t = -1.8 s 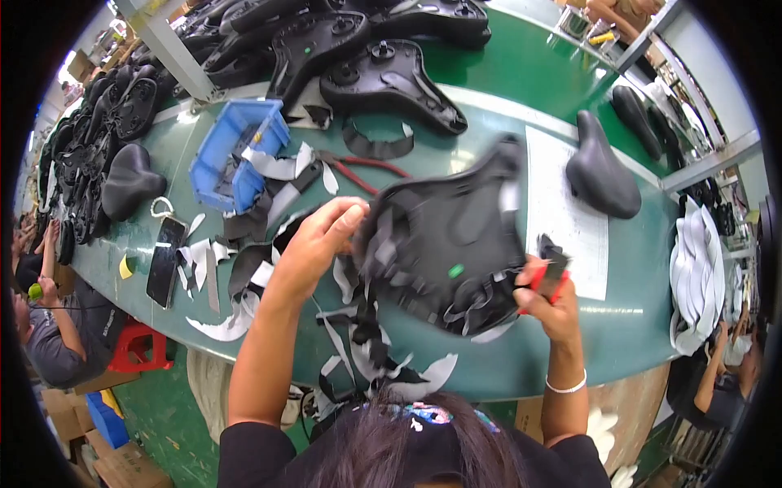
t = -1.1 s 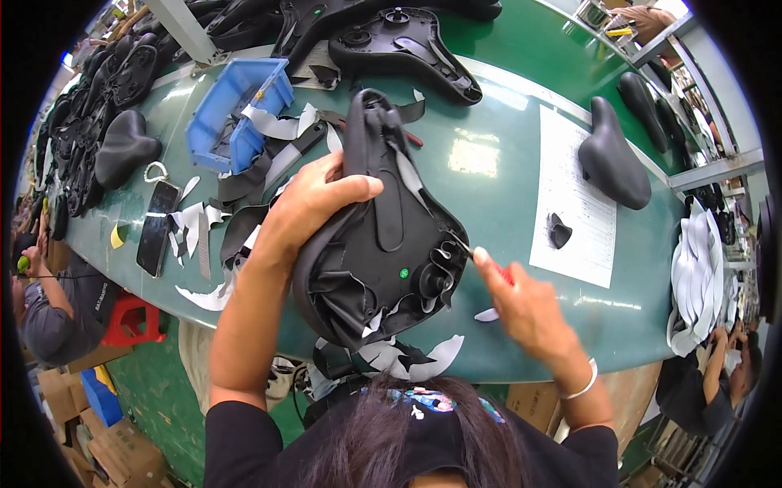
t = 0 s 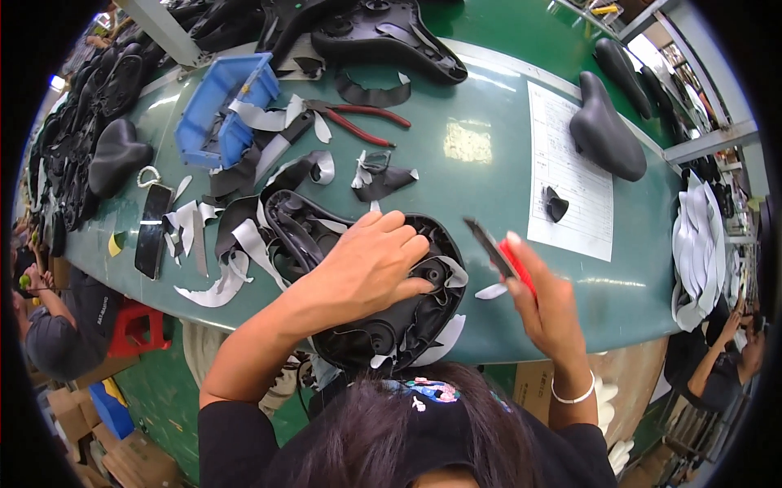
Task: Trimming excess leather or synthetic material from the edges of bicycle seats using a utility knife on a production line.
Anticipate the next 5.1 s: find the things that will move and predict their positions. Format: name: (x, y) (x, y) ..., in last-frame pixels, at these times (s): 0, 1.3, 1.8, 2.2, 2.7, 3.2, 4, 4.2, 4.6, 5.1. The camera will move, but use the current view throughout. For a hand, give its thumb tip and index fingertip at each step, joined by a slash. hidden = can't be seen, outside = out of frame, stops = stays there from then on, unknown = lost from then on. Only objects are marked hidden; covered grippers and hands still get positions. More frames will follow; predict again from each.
red utility knife: (503, 256) (454, 202) (510, 247) (509, 334) (536, 308) (610, 85) (626, 58) (618, 113) (523, 244) (471, 251)
black bicycle saddle: (373, 293) (386, 271) (411, 288) (440, 303) (429, 289) outside stops
black bicycle saddle: (623, 76) (623, 76) (623, 76) (623, 76) (623, 76) (623, 76) (582, 4) (609, 12) (400, 212) (372, 229)
black leather trim strip: hidden (285, 248) (432, 195) (360, 184) (369, 190) (459, 101) (459, 101) (459, 101) hidden hidden
left hand: (429, 286)/(407, 264) (267, 211)/(331, 259) (466, 200)/(452, 205) (130, 84)/(213, 120) (424, 223)/(415, 186) (462, 268)/(489, 260) (479, 144)/(470, 150) (470, 117)/(472, 117) (367, 155)/(375, 153) (364, 162)/(364, 168)
right hand: (508, 281)/(518, 232) (505, 204)/(463, 186) (529, 273)/(508, 231) (512, 351)/(521, 314) (513, 330)/(532, 296) (594, 80)/(601, 71) (620, 44)/(621, 44) (591, 125)/(587, 100) (502, 266)/(513, 215) (486, 288)/(473, 242)

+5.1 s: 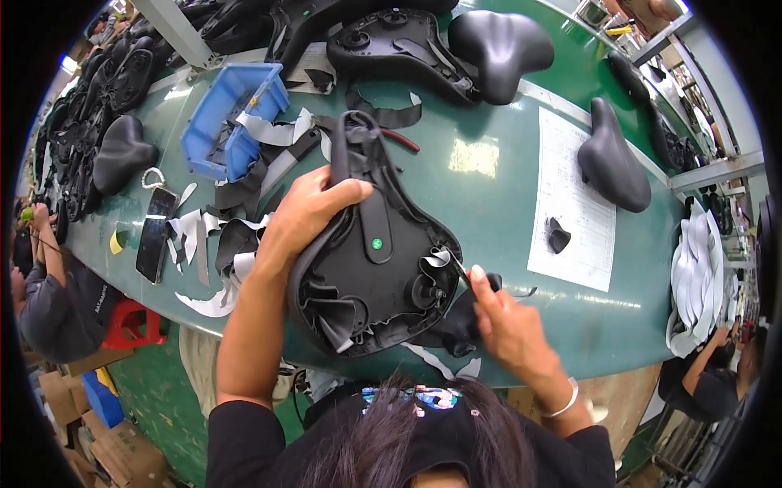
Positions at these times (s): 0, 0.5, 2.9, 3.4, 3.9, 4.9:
red utility knife: (469, 278) (467, 228) (505, 277) (512, 338) (603, 232) (637, 59)
black bicycle saddle: (373, 256) (367, 291) (404, 300) (440, 310) (415, 104) (535, 16)
black leather trim strip: hidden hidden (376, 226) (413, 162) (322, 96) hidden
left hand: (368, 189)/(368, 192) (329, 226)/(331, 219) (327, 202)/(336, 192) (345, 57)/(339, 111) (343, 94)/(361, 107) (483, 165)/(484, 171)
right hand: (482, 313)/(471, 270) (451, 253)/(471, 206) (531, 310)/(514, 267) (504, 364)/(525, 320) (581, 243)/(595, 224) (625, 49)/(629, 48)

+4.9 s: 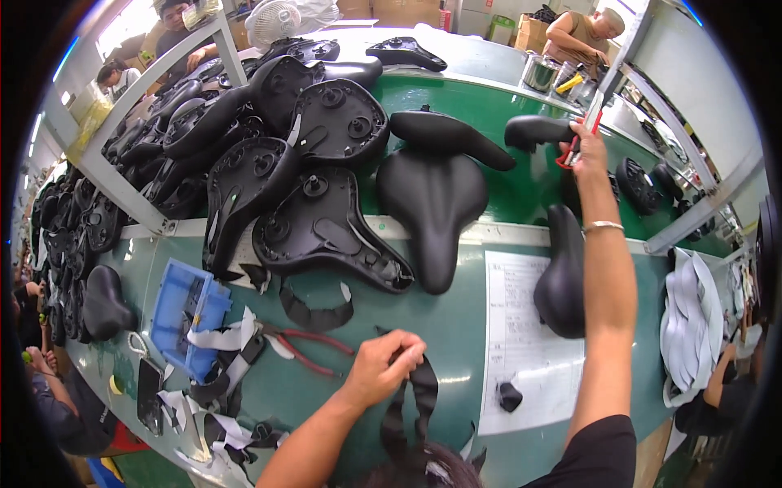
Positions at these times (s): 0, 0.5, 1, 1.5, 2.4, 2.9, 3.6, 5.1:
red utility knife: (585, 128) outside (439, 446) (440, 446) (441, 446) (416, 466) (381, 428) (567, 292)
black bicycle saddle: (538, 132) (438, 412) (341, 450) (350, 478) (336, 479) (332, 487) outside (273, 177)
black leather trim strip: hidden hidden hidden hidden (363, 454) (260, 446) outside (237, 325)
left hand: (416, 349)/(419, 351) (388, 382)/(403, 359) (321, 411)/(330, 387) (317, 445)/(316, 420) (369, 448)/(349, 451) (286, 454)/(296, 460) (274, 478)/(315, 480) (241, 333)/(262, 327)
right hand: (570, 122)/(575, 116) outside/(421, 483) (453, 453)/(437, 442) unknown

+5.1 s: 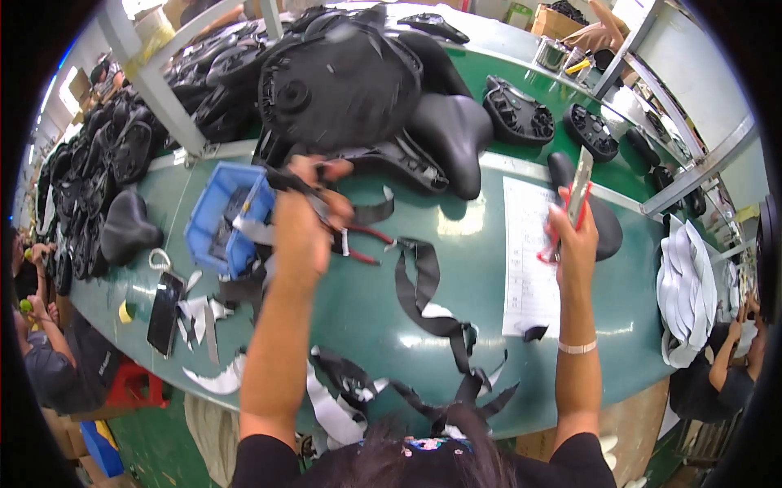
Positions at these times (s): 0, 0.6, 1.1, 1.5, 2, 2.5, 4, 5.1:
red utility knife: (573, 205) (569, 158) (491, 322) (442, 340) (436, 300) (477, 314) (464, 351) (559, 253)
black bicycle saddle: (342, 91) (357, 47) hidden hidden hidden hidden hidden hidden
black bicycle saddle: (518, 112) (526, 125) (364, 321) (351, 338) (351, 368) (361, 370) (375, 385) (351, 131)
black leather trim strip: (305, 189) (412, 286) hidden hidden hidden hidden hidden hidden
black leather trim strip: hidden hidden hidden hidden (415, 317) (405, 287) (297, 303) (368, 262)
left hand: (309, 195)/(328, 193) (435, 262)/(439, 265) (340, 257)/(348, 252) (341, 280)/(338, 282) (306, 328)/(305, 316) (404, 313)/(390, 304) (296, 326)/(296, 315) (309, 169)/(325, 183)
right hand: (547, 210)/(556, 191) (553, 161)/(554, 160) (481, 350)/(487, 308) (459, 366)/(443, 329) (430, 335)/(443, 285) (466, 329)/(468, 285) (497, 368)/(473, 338) (542, 261)/(553, 244)

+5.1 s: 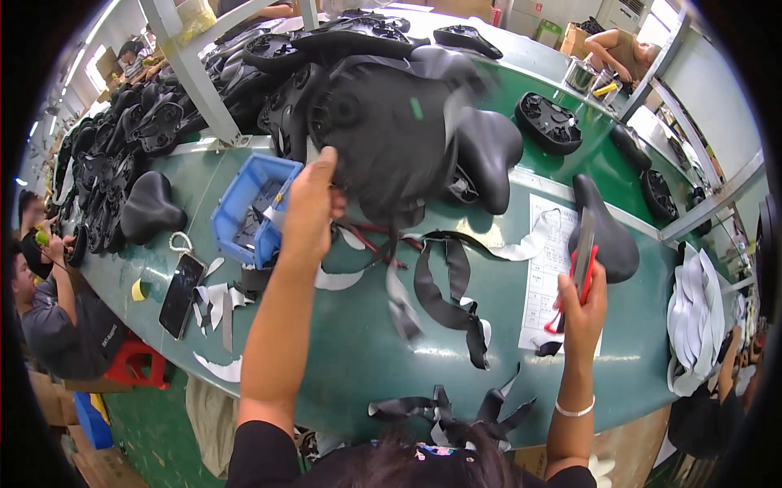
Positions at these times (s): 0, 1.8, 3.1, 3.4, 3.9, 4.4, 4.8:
red utility knife: (579, 268) (465, 361) (454, 362) (457, 327) (466, 308) (490, 353) (489, 413)
black bicycle saddle: (547, 122) (383, 344) (382, 363) (391, 331) (404, 375) (415, 387) (418, 389)
black leather trim strip: hidden hidden (334, 300) (394, 249) (321, 333) (445, 330) (177, 283)
left hand: (348, 166)/(361, 182) (351, 293)/(351, 289) (300, 260)/(303, 296) (405, 264)/(385, 268) (270, 328)/(310, 371) (453, 356)/(450, 343) (207, 241)/(221, 237)
right hand: (563, 275)/(575, 260) (467, 390)/(472, 353) (469, 390)/(461, 352) (471, 352)/(462, 315) (487, 318)/(455, 305) (510, 374)/(493, 343) (484, 433)/(497, 398)

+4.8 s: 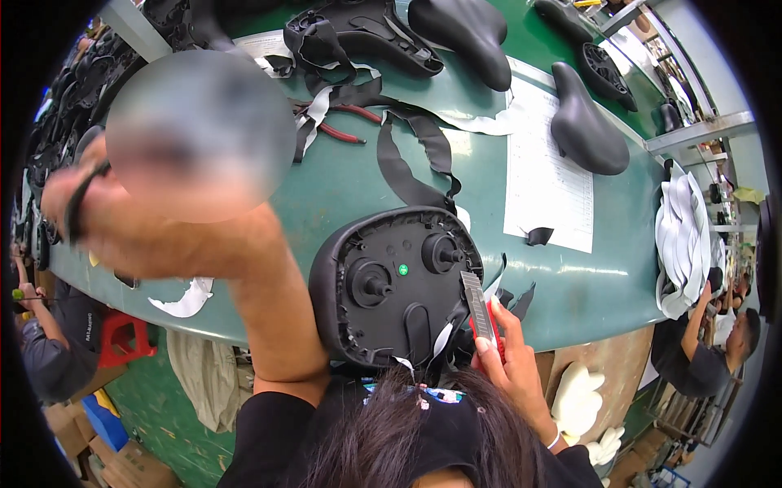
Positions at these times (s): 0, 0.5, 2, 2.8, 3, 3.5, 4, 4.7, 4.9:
red utility knife: (484, 320) (565, 151) (540, 44) (500, 226) (477, 210) (494, 285) (495, 177) (445, 277) (445, 211)
black bicycle saddle: (397, 290) (373, 170) hidden hidden hidden hidden hidden hidden hidden
black bicycle saddle: (565, 20) (565, 20) (545, 16) (377, 218) (362, 214) (345, 258) (360, 272) (334, 294) (357, 264)
black leather trim strip: (86, 195) (427, 248) hidden hidden hidden hidden hidden hidden hidden
black leather trim strip: hidden hidden hidden hidden hidden hidden (446, 229) (293, 195) (362, 120)
left hand: (115, 132)/(132, 125) (329, 102)/(345, 125) (436, 71)/(423, 53) (366, 156)/(366, 145) (359, 147)/(356, 137) (303, 225)/(287, 212) (358, 261)/(322, 206) (230, 164)/(248, 198) (377, 168)/(365, 159)
right hand: (479, 344)/(492, 301) (541, 143)/(540, 131) (523, 48)/(526, 38) (505, 245)/(511, 202) (499, 230)/(461, 199) (483, 303)/(502, 260) (465, 207)/(475, 167) (456, 312)/(454, 266) (462, 241)/(448, 195)

